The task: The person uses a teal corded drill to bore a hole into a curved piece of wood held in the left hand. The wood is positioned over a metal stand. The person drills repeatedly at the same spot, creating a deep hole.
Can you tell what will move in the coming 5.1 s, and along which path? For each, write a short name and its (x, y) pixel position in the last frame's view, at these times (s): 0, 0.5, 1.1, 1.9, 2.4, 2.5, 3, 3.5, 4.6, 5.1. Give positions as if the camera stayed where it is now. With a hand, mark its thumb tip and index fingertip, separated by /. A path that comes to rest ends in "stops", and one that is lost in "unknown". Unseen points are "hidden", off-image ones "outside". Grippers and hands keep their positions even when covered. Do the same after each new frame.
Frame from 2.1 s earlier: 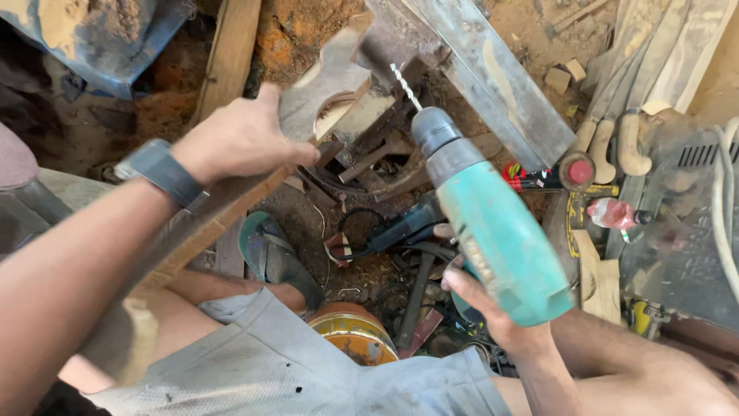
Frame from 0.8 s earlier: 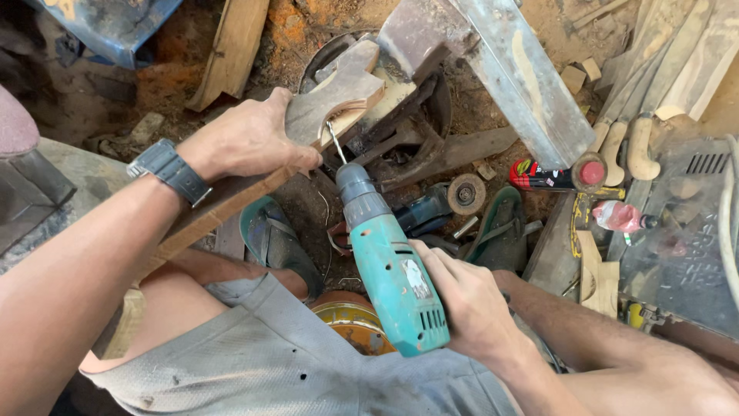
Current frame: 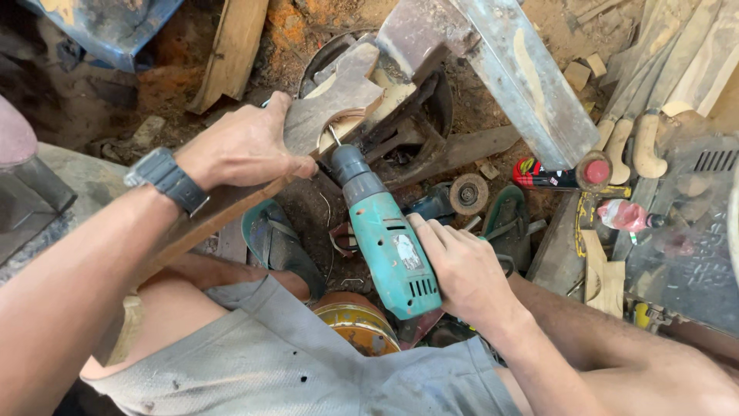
teal corded drill: (387, 238) (408, 241) (380, 237) (411, 244) (417, 252) (418, 251) (443, 220) (437, 203) (448, 220) (476, 202)
curved wooden sheath piece: (231, 199) (230, 196) (227, 191) (226, 188) (229, 189) (230, 189) (232, 192) (287, 207) (291, 196) (289, 195)
left hand: (307, 170)/(275, 107) (305, 172)/(275, 104) (303, 169)/(273, 96) (302, 168)/(278, 95) (303, 167)/(273, 89) (304, 166)/(274, 92) (307, 165)/(275, 93) (336, 172)/(294, 117) (342, 168)/(302, 118) (338, 170)/(304, 119)
right hand: (419, 274)/(413, 215) (441, 278)/(431, 217) (417, 271)/(409, 216) (446, 277)/(435, 218) (436, 294)/(441, 232) (435, 295)/(442, 231) (416, 270)/(419, 236) (425, 226)/(404, 212) (438, 251)/(417, 238) (472, 232)/(447, 222)

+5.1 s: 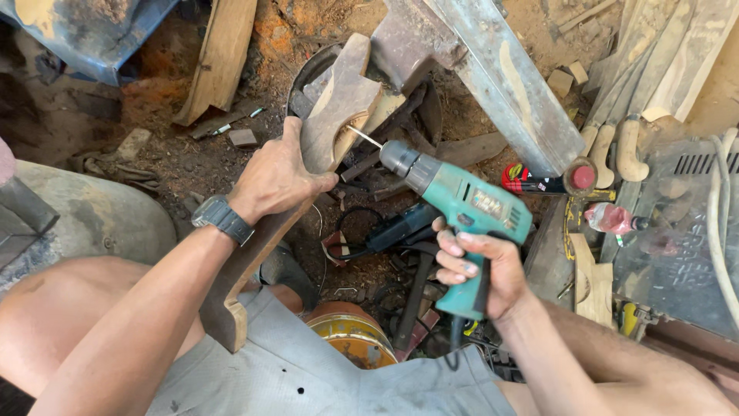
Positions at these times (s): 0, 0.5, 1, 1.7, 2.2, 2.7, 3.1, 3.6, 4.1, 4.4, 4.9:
teal corded drill: (468, 208) (465, 198) (434, 199) (443, 206) (450, 207) (456, 207) (449, 199) (431, 197) (429, 205) (434, 208) (434, 209)
curved wooden sheath piece: (283, 206) (283, 192) (298, 185) (298, 185) (296, 164) (289, 162) (291, 165) (291, 179) (295, 184) stops
left hand: (331, 179)/(295, 130) (324, 182)/(294, 131) (336, 173)/(295, 133) (333, 175)/(296, 131) (312, 183)/(299, 131) (312, 183)/(297, 130) (311, 181)/(297, 126) (326, 183)/(296, 129) (332, 183)/(299, 132) stops
right hand: (465, 238)/(440, 228) (464, 224)/(438, 218) (433, 222)/(410, 216) (439, 232)/(416, 225) (455, 234)/(430, 228) (461, 235)/(434, 228) (452, 226)/(427, 221) (429, 226)/(408, 219) (424, 233)/(404, 224) (429, 237)/(408, 228) (426, 242)/(407, 232)

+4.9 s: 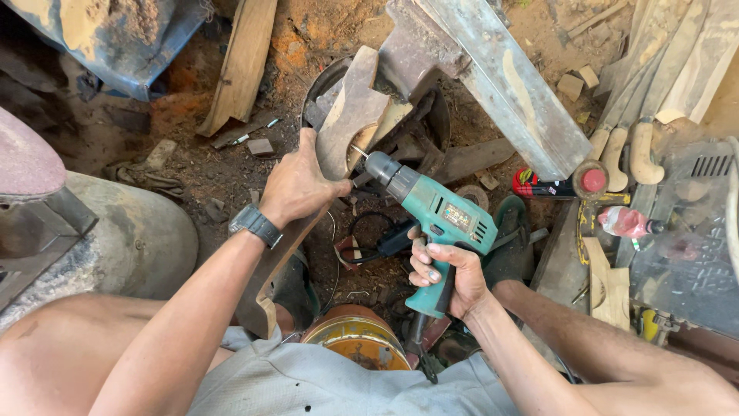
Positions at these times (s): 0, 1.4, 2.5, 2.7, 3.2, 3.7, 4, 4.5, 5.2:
teal corded drill: (441, 215) (457, 211) (597, 241) (576, 246) (555, 246) (545, 251) (565, 252) (503, 225) (436, 271)
curved wooden sheath piece: (306, 192) (310, 188) (308, 105) (294, 110) (306, 106) (287, 101) (294, 58) (404, 93) (394, 90)
left hand: (345, 189)/(311, 140) (349, 175)/(310, 131) (298, 136)/(302, 99) (297, 141)/(299, 114) (313, 134)/(306, 107) (280, 63)/(255, 58) (232, 70)/(240, 67) (372, 137)/(394, 155) (325, 179)/(313, 148)
right hand: (433, 248)/(415, 237) (441, 243)/(423, 227) (562, 294)/(533, 237) (537, 304)/(519, 241) (518, 300)/(501, 241) (509, 301)/(495, 240) (510, 302)/(508, 236) (464, 271)/(474, 226) (437, 320)/(442, 284)

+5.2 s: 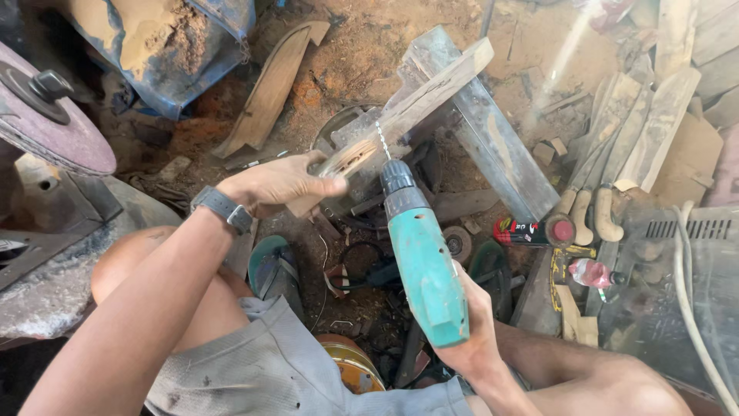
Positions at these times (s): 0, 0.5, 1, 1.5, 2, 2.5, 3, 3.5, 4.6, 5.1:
teal corded drill: (421, 260) (396, 279) (381, 275) (387, 279) (445, 233) (447, 210) (442, 210) (456, 201) (445, 224) (373, 264)
curved wooden sheath piece: (398, 121) (417, 100) (425, 96) (421, 94) (426, 112) (432, 114) (434, 112) (433, 111) (424, 106) (381, 90)
left hand: (338, 181)/(327, 162) (344, 133)/(340, 137) (352, 133)/(337, 128) (338, 128)/(332, 124) (323, 126)/(322, 124) (324, 124)/(328, 127) (326, 126)/(327, 128) (322, 125)/(323, 122) (325, 127)/(320, 137) (325, 145)/(311, 149)
right hand: (420, 302)/(426, 270) (402, 327)/(417, 266) (400, 313)/(411, 258) (414, 312)/(416, 255) (426, 264)/(417, 241) (440, 236)/(421, 225) (437, 241)/(417, 232) (455, 226)/(431, 219) (427, 265)/(422, 233) (392, 295)/(398, 242)

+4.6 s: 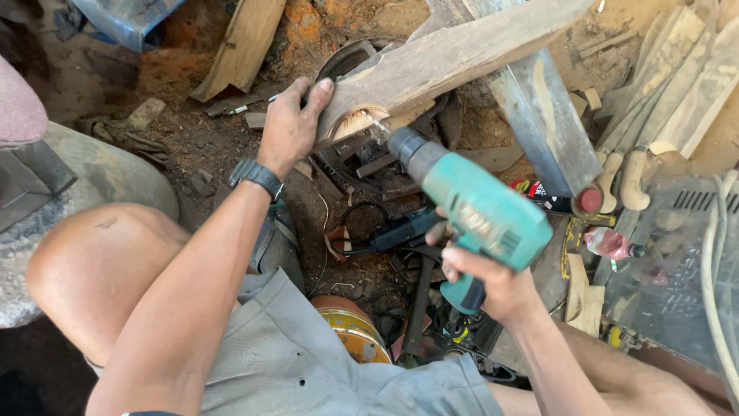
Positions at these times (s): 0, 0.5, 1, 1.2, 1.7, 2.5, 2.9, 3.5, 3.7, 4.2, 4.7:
teal corded drill: (473, 208) (385, 249) (381, 244) (381, 239) (386, 232) (446, 233) (487, 213) (454, 189) (454, 183) (451, 175) (450, 175)
curved wooden sheath piece: (453, 58) (399, 33) (384, 33) (385, 30) (386, 31) (377, 8) (387, 24) (436, 78) (441, 84) (445, 76) (445, 80)
left hand: (328, 81)/(320, 93) (328, 104)/(309, 107) (322, 97)/(302, 103) (321, 102)/(300, 105) (316, 93)/(300, 98) (295, 83)/(300, 95) (263, 55)/(274, 64) (307, 81)/(304, 101) stops
right hand: (451, 256)/(443, 216) (405, 283)/(415, 226) (412, 263)/(409, 223) (414, 255)/(410, 218) (418, 246)/(415, 215) (429, 270)/(437, 248) (476, 256)/(450, 226) (445, 224)/(423, 209) (449, 214)/(426, 205) stops

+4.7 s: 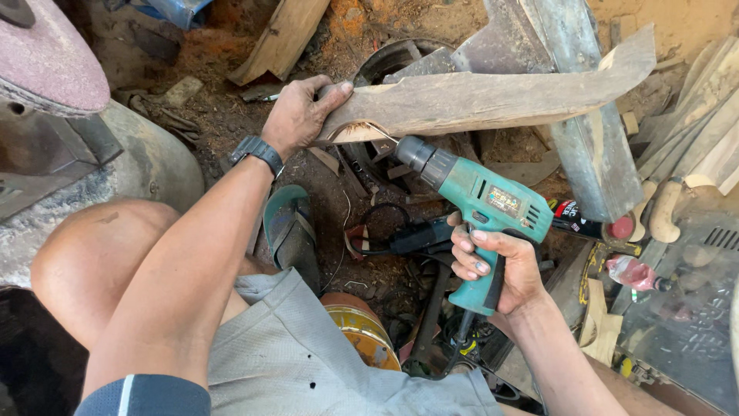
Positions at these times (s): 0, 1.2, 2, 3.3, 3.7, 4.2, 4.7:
teal corded drill: (485, 201) (489, 201) (462, 236) (425, 217) (420, 220) (417, 235) (392, 252)
curved wooden sheath piece: (491, 99) (489, 101) (488, 103) (438, 10) (424, 11) (421, 8) (419, 17)
left hand: (348, 86)/(341, 99) (350, 86)/(340, 99) (358, 98)/(347, 108) (332, 92)/(320, 109) (336, 95)/(328, 113) (332, 98)/(338, 117) (337, 94)/(330, 112)
right hand: (478, 236)/(455, 222) (483, 233)/(458, 220) (447, 266)/(428, 249) (393, 249)/(391, 230) (385, 257)/(386, 237) (384, 273)/(390, 250) (405, 287)/(419, 237)

